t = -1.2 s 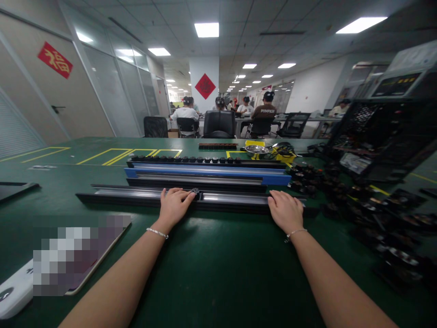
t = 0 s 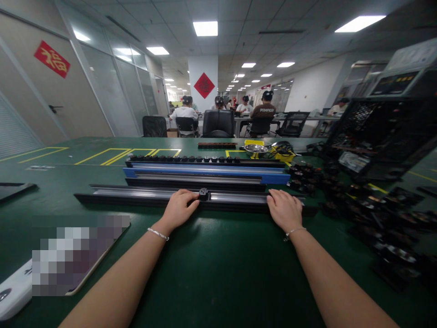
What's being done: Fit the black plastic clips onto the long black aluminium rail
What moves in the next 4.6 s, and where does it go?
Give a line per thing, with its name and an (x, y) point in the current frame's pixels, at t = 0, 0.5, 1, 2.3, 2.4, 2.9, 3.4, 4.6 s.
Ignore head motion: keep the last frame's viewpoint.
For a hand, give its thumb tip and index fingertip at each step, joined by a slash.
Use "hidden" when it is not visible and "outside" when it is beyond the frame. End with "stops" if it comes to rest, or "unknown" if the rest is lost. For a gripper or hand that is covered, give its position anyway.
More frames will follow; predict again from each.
black plastic socket clip: (203, 193) (207, 193) (207, 194) (217, 194) (218, 194) (220, 194) (221, 194) (227, 195)
left hand: (198, 200)/(200, 197) (201, 205)/(204, 197) (201, 206)/(204, 198) (207, 215)/(211, 200) stops
right hand: (271, 196)/(268, 192) (270, 195)/(268, 191) (270, 195)/(268, 191) (249, 202)/(245, 194) (243, 205)/(239, 195) (232, 214)/(224, 200) (234, 213)/(226, 201) (241, 211)/(231, 201)

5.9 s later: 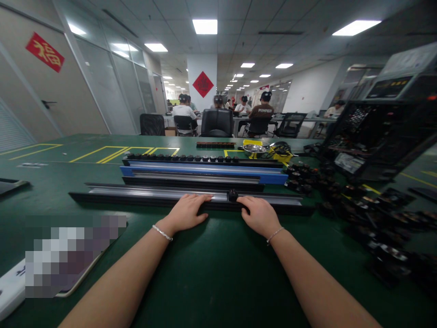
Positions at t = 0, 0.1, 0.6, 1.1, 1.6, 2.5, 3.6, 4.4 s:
black plastic socket clip: (233, 194) (234, 194) (236, 195) (239, 194) (242, 195) (249, 195) (254, 196) (258, 195)
right hand: (245, 208)/(236, 201) (245, 208)/(237, 201) (247, 207)/(239, 201) (248, 206)/(242, 202) (250, 206)/(246, 204) (248, 199)/(252, 201) (251, 197)/(253, 193) (254, 196)/(256, 195)

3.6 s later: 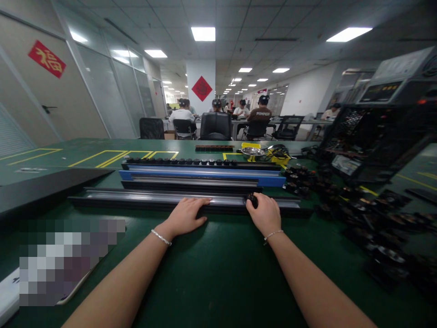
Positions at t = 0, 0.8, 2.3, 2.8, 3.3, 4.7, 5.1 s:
black plastic socket clip: (252, 199) (256, 198) (261, 198) (262, 198) (265, 198) (273, 198) (275, 198)
right hand: (250, 199)/(251, 196) (253, 199)/(254, 198) (258, 200)/(261, 193) (259, 200)/(261, 192) (262, 200)/(264, 192) (269, 201)/(274, 189) (270, 201)/(275, 189)

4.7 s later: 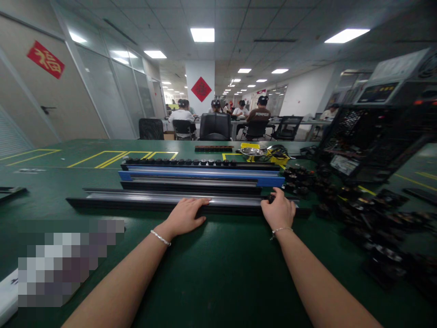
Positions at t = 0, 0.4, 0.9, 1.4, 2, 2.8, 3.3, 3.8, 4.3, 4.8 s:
black plastic socket clip: (272, 198) (273, 198) (275, 197) (277, 198) (281, 198) (285, 198) (288, 198) (292, 199) (295, 199) (301, 199)
right hand: (268, 201)/(273, 189) (269, 201)/(274, 189) (271, 202)/(276, 191) (273, 201)/(278, 191) (277, 202)/(281, 194) (280, 201)/(285, 194) (283, 201)/(288, 194) (286, 201)/(292, 195) (289, 200)/(296, 195) (293, 201)/(300, 196)

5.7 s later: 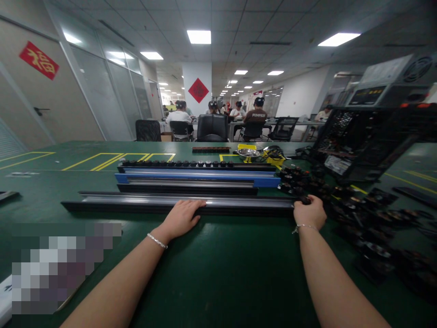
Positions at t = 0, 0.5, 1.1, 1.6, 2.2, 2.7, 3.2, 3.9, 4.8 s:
black plastic socket clip: (307, 200) (313, 202) (316, 196) hidden hidden hidden hidden hidden hidden
long black rail filled with clips: (199, 166) (199, 166) (199, 166) (201, 166) (202, 160) (201, 157) (190, 190) (187, 203) (185, 204)
black plastic socket clip: hidden hidden hidden hidden hidden hidden (243, 189) (238, 201) (238, 204)
left hand: (198, 216)/(206, 205) (194, 211)/(202, 206) (193, 211)/(204, 205) (201, 205)/(207, 200) (202, 204)/(207, 199) (203, 202)/(207, 198) (189, 197)/(197, 198) (190, 207)/(194, 218) (209, 224)/(218, 212)
right hand: (299, 202)/(308, 197) (305, 203)/(312, 198) (310, 196)/(315, 190) (240, 171)/(240, 170) (239, 164)/(240, 163) (251, 166)/(252, 166) (257, 200)/(255, 200) (251, 212)/(249, 213) (237, 208)/(240, 200)

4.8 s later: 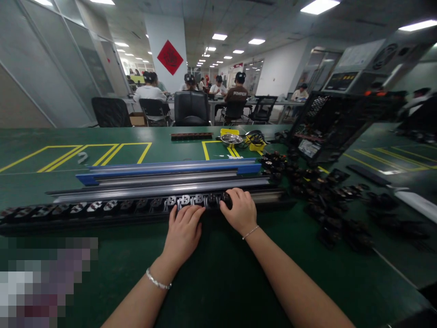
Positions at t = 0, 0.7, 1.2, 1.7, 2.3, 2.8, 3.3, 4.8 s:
black plastic socket clip: (225, 198) (225, 195) (227, 196) (231, 197) (232, 195) (235, 195) (238, 195) (247, 194)
right hand: (224, 202)/(227, 193) (222, 197)/(225, 191) (224, 198)/(226, 196) (227, 198)/(231, 196) (227, 196)/(231, 187) (231, 196)/(233, 187) (235, 195)/(236, 187) (243, 195)/(247, 187)

